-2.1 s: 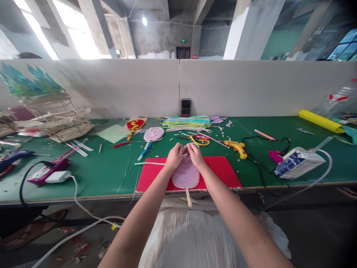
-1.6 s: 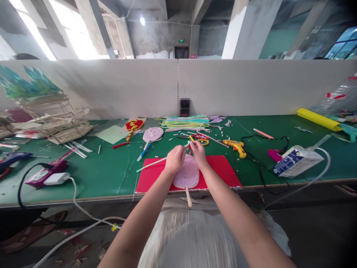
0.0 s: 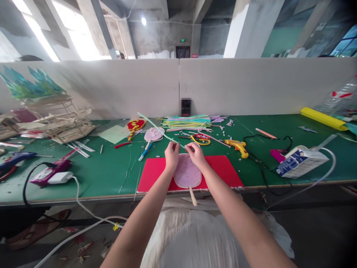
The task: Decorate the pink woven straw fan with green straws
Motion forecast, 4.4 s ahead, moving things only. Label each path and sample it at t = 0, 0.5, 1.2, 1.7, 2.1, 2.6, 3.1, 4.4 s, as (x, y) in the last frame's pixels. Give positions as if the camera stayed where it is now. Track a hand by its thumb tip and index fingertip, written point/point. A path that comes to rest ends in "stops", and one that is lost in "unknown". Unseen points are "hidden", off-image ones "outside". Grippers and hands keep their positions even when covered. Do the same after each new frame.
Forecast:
light green fuzzy straw (pipe cleaner): (161, 132) (166, 170) (181, 176) (174, 178) (171, 182) (160, 158) (185, 147) (185, 148)
left hand: (178, 144)/(179, 147) (180, 143)/(183, 144) (188, 141)/(187, 144) (189, 144)/(188, 144) (187, 145)/(186, 144) (186, 148)/(184, 147) (184, 145)/(184, 148) (184, 145)/(183, 148)
right hand: (186, 146)/(185, 150) (188, 147)/(185, 148) (192, 145)/(188, 143) (192, 142)/(189, 144) (191, 142)/(189, 145) (189, 143)/(188, 146) stops

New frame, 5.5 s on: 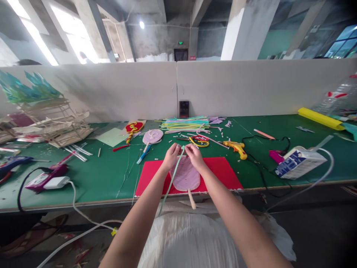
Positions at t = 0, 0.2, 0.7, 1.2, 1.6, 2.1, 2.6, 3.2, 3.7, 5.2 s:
light green fuzzy straw (pipe cleaner): (172, 179) (174, 180) (173, 182) (173, 183) (173, 182) (174, 183) (168, 178) (174, 183) (180, 186) (182, 186)
left hand: (180, 146)/(181, 151) (181, 149)/(181, 152) (181, 149)/(181, 152) (183, 151)/(183, 153) (182, 150)/(181, 155) (182, 149)/(181, 155) (181, 151)/(180, 157) (181, 151)/(179, 157) (182, 152)/(180, 158) (185, 155)/(183, 155)

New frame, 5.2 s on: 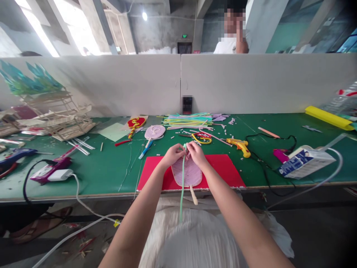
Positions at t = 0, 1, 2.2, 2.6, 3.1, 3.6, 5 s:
light green fuzzy straw (pipe cleaner): (183, 182) (186, 145) (137, 174) (133, 177) (141, 168) (159, 138) (182, 175)
left hand: (187, 152)/(185, 151) (184, 147)/(184, 149) (182, 149)/(180, 153) (181, 150)/(178, 154) (182, 146)/(181, 149) (180, 140)/(179, 141) (184, 141)/(184, 144)

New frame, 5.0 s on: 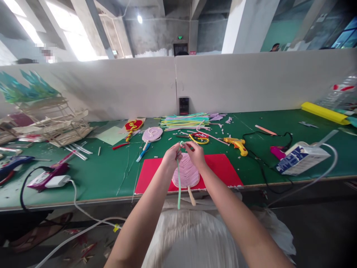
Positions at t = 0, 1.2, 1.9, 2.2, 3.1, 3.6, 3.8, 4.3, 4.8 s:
light green fuzzy straw (pipe cleaner): (180, 176) (171, 186) (181, 148) (151, 167) (152, 161) (144, 178) (141, 180) (144, 177) (149, 179)

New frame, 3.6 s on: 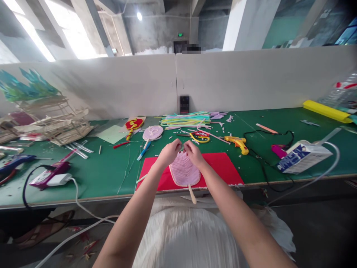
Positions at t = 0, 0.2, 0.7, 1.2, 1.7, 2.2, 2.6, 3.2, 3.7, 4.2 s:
light green fuzzy straw (pipe cleaner): (144, 176) (142, 178) (145, 175) (150, 177) (182, 148) (155, 160) (155, 148) (164, 133) (159, 126) (158, 145)
left hand: (181, 147)/(181, 149) (181, 146)/(181, 149) (182, 146)/(182, 148) (182, 145)/(183, 147) (180, 145)/(180, 152) (181, 147)/(182, 148) (180, 144)/(182, 144) (175, 140)/(176, 144) (171, 139)/(177, 138) (176, 144)/(176, 139)

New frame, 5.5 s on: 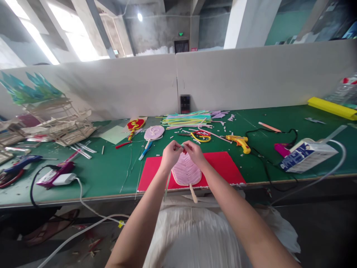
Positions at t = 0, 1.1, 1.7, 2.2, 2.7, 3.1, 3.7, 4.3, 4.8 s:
light green fuzzy straw (pipe cleaner): (168, 179) (181, 179) (186, 172) (191, 162) (183, 155) (179, 153) (178, 151) (180, 156) (179, 157)
left hand: (181, 149)/(180, 150) (180, 148)/(181, 149) (177, 146)/(180, 148) (179, 135)/(181, 137) (185, 132)/(186, 135) (185, 129)/(185, 134) (183, 132)/(183, 138) stops
right hand: (183, 145)/(183, 149) (182, 146)/(183, 151) (182, 146)/(182, 148) (181, 133)/(183, 137) (187, 131)/(188, 136) (187, 132)/(187, 137) (186, 135)/(185, 138) stops

